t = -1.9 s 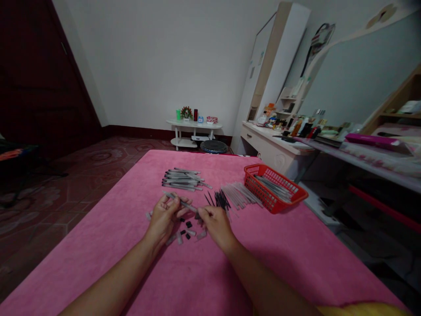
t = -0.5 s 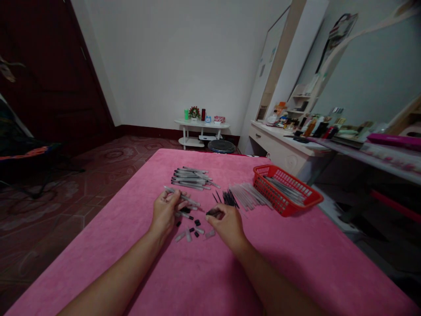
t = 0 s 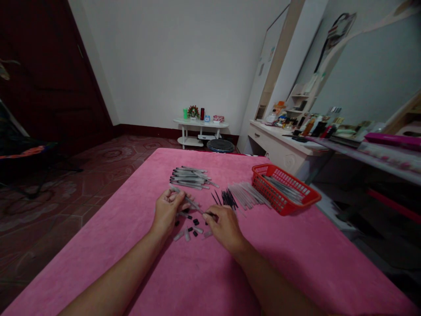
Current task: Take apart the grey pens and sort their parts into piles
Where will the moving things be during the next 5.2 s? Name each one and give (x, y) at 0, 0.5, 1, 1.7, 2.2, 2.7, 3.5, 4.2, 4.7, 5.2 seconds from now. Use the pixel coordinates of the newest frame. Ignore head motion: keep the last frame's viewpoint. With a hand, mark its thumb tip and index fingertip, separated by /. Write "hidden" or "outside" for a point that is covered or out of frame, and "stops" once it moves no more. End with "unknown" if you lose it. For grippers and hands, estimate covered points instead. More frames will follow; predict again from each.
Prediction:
grey pen: (187, 201) (170, 189) (214, 195) (234, 194) hidden hidden hidden hidden hidden hidden
grey pen: hidden hidden hidden hidden (194, 193) (194, 209) (175, 189) (193, 200) stops
black ink refill: (203, 212) (218, 203) hidden hidden hidden hidden hidden hidden hidden hidden
left hand: (184, 190)/(181, 191) (170, 183)/(169, 186) (191, 193)/(190, 191) (188, 192)/(196, 188) (193, 197)/(201, 196) (203, 215)/(209, 211) (178, 180)/(180, 184) (191, 194)/(188, 193) stops
right hand: (205, 215)/(204, 220) (224, 204)/(230, 206) (221, 203)/(220, 202) (233, 196)/(231, 195) (219, 202)/(217, 200) (210, 207)/(211, 223) (210, 216)/(210, 214) (207, 211)/(206, 219) (206, 208)/(205, 217) (205, 213)/(206, 213)

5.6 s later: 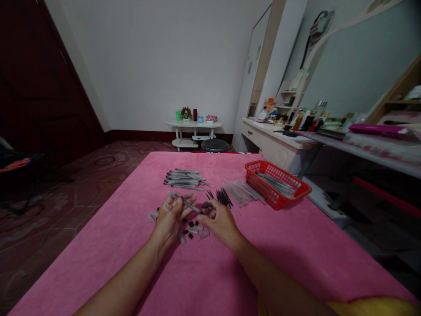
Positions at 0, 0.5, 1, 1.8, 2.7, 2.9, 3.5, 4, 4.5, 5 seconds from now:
grey pen: (187, 204) (184, 202) (184, 202) (155, 191) (245, 191) (243, 193) hidden hidden hidden hidden
grey pen: hidden hidden hidden hidden hidden hidden (190, 193) (189, 205) (165, 190) (185, 200)
black ink refill: hidden hidden (200, 212) (221, 199) hidden hidden hidden hidden hidden hidden
left hand: (185, 197)/(181, 198) (182, 195)/(179, 196) (182, 195)/(180, 196) (154, 187)/(156, 188) (185, 195)/(184, 190) (188, 195)/(190, 188) (188, 195)/(193, 194) (198, 215)/(206, 212) (174, 190)/(175, 196) (181, 194)/(179, 193)

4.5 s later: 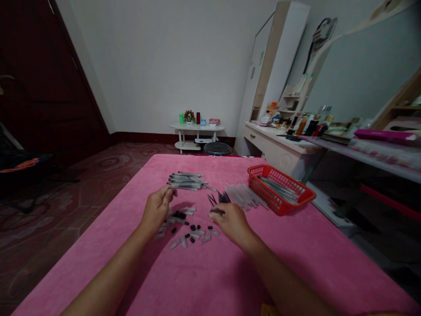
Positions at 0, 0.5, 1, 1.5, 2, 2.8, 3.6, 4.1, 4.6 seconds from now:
grey pen: (168, 192) (188, 202) (190, 204) (191, 205) (191, 205) (190, 205) (172, 198) (171, 195) (199, 209)
black ink refill: hidden hidden hidden hidden hidden hidden (194, 216) (204, 209) hidden
small black pen end plug: hidden hidden hidden hidden hidden hidden (201, 235) (201, 252) (201, 252)
left hand: (177, 192)/(178, 198) (183, 197)/(181, 196) (185, 198)/(183, 197) (186, 199)/(184, 198) (187, 198)/(184, 198) (186, 198)/(183, 197) (168, 191)/(168, 191) (170, 188)/(170, 190) (192, 198)/(190, 199)
right hand: (210, 216)/(209, 218) (205, 212)/(203, 223) (206, 211)/(205, 221) (206, 213)/(205, 219) (204, 216)/(205, 219) (205, 216)/(204, 222) (201, 228)/(202, 232) (218, 217)/(218, 220) (214, 212)/(217, 218)

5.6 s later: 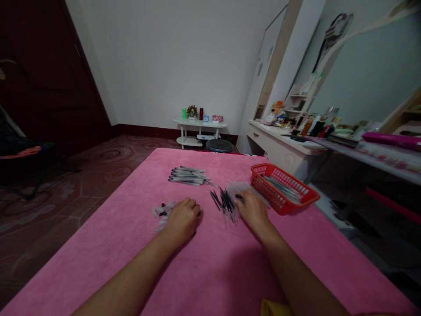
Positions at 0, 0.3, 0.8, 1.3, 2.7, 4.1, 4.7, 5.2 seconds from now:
grey pen: hidden (214, 185) (207, 176) (191, 199) (201, 205) (200, 204) (200, 205) (196, 202)
translucent pen cap: hidden hidden hidden (202, 220) (196, 247) stops
small black pen end plug: hidden hidden hidden hidden hidden hidden (213, 207) (216, 218)
left hand: (202, 215)/(201, 217) (202, 210)/(199, 212) (198, 203)/(200, 207) (196, 197)/(201, 196) (190, 207)/(196, 203) (191, 206)/(195, 203) (191, 206)/(195, 203) (186, 204)/(192, 201)
right hand: (237, 200)/(237, 197) (219, 196)/(218, 192) (210, 184)/(208, 182) (202, 210)/(199, 219) (216, 200)/(217, 213) (213, 206)/(214, 205) (213, 208)/(214, 204) (217, 220)/(214, 217)

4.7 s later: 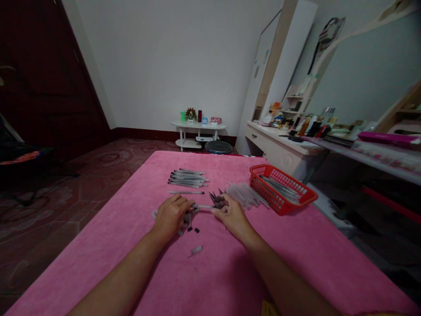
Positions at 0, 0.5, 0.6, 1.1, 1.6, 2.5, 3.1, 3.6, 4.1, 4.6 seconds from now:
grey pen: (200, 207) (195, 205) (196, 205) (181, 200) (190, 198) (195, 203) (240, 187) (205, 203) (226, 196) (252, 193)
black ink refill: hidden hidden hidden (210, 201) (231, 205) hidden hidden hidden hidden hidden
small black pen end plug: (213, 209) (216, 220) (211, 230) (203, 240) stops
left hand: (191, 208)/(195, 206) (186, 207)/(192, 204) (187, 207)/(193, 204) (182, 204)/(188, 201) (185, 203)/(190, 200) (200, 203)/(202, 204) (188, 193)/(188, 190) (207, 208)/(214, 206) (198, 205)/(203, 195) (185, 198)/(187, 199)
right hand: (213, 210)/(213, 206) (217, 222)/(214, 219) (211, 230)/(210, 224) (228, 204)/(230, 212) (238, 208)/(243, 213) (206, 218)/(200, 210) (245, 196)/(243, 195) (212, 215)/(208, 214) (231, 195)/(227, 195) (253, 193)/(253, 190)

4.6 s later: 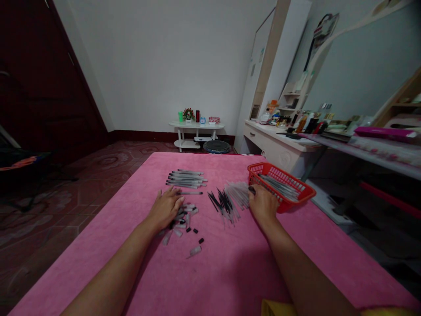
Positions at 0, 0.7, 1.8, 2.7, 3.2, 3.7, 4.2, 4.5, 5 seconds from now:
grey pen: (185, 193) (183, 195) (173, 186) (184, 196) (185, 198) (187, 198) (193, 200) stops
left hand: (183, 199)/(185, 200) (183, 200)/(184, 202) (180, 191)/(177, 185) (187, 195)/(185, 190) (190, 196)/(186, 192) (191, 196)/(186, 193) (199, 203)/(199, 198) (198, 202)/(196, 200) (196, 200)/(194, 198)
right hand: (251, 192)/(251, 188) (244, 194)/(244, 193) (234, 205)/(239, 204) (239, 203)/(239, 203) (240, 203)/(241, 204) (235, 204)/(237, 205) (200, 214)/(203, 226) (200, 217)/(202, 229) (199, 213)/(198, 226)

